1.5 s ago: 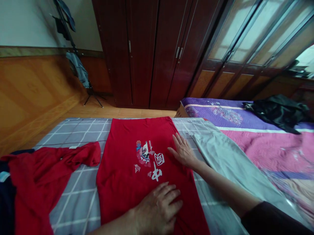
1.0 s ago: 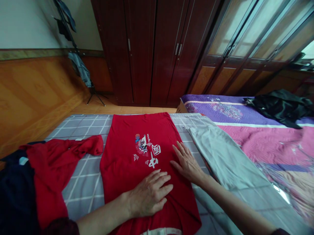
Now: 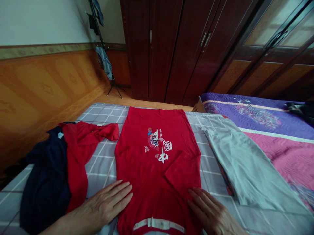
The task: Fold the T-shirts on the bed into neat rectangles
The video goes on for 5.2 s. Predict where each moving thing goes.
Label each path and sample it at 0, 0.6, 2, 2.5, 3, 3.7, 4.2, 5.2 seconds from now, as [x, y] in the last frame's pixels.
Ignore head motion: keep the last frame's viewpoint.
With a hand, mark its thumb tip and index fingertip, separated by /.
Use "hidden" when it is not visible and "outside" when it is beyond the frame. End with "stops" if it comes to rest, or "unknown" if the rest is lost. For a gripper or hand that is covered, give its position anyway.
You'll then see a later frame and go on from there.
red T-shirt with white printed graphic: [158, 155] [158, 156] [160, 164] [158, 150] [158, 148] [159, 147] [155, 158] [155, 158]
left hand: [110, 202]/[135, 198] [119, 195]/[135, 192] [136, 153]/[139, 156] [142, 124]/[140, 126] [140, 126]/[138, 127] [150, 134]/[150, 134] [117, 169]/[133, 165] [162, 171]/[166, 161]
right hand: [201, 214]/[185, 203] [198, 198]/[187, 191] [192, 157]/[190, 162] [178, 123]/[179, 128] [179, 122]/[176, 124] [177, 124]/[179, 121] [204, 170]/[193, 164] [168, 159]/[165, 152]

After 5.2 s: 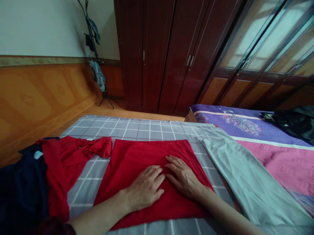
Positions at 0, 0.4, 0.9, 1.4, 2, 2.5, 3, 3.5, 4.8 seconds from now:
left hand: [164, 191]/[167, 177] [165, 203]/[170, 177] [162, 207]/[171, 179] [163, 191]/[164, 167] [144, 156]/[141, 145] [153, 172]/[152, 153] [147, 165]/[148, 150] [155, 181]/[155, 159] [117, 226]/[127, 192]
right hand: [169, 174]/[165, 166] [167, 170]/[166, 157] [163, 160]/[164, 146] [163, 159]/[164, 146] [163, 159]/[164, 147] [158, 173]/[156, 154] [159, 169]/[159, 152] stops

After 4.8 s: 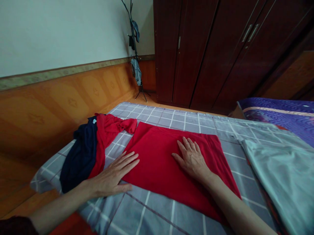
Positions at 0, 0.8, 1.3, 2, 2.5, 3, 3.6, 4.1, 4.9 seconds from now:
left hand: [130, 183]/[140, 162] [115, 169]/[125, 166] [135, 172]/[142, 156] [161, 157]/[164, 145] [161, 159]/[165, 146] [162, 160]/[165, 147] [162, 160]/[165, 147] [162, 160]/[165, 147] [158, 156]/[160, 142]
right hand: [173, 154]/[177, 142] [159, 185]/[154, 186] [157, 186]/[151, 181] [158, 184]/[154, 170] [204, 209]/[192, 181] [197, 204]/[183, 177] outside/[237, 199] [172, 176]/[177, 154] [209, 151]/[216, 144]

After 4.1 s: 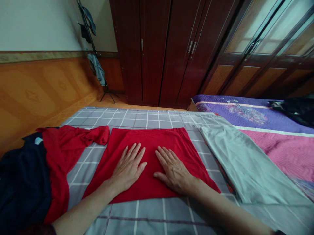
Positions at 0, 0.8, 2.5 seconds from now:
left hand: [144, 163]/[145, 149] [140, 160]/[139, 145] [105, 130]/[112, 136]
right hand: [157, 174]/[158, 152] [182, 142]/[185, 134] unknown

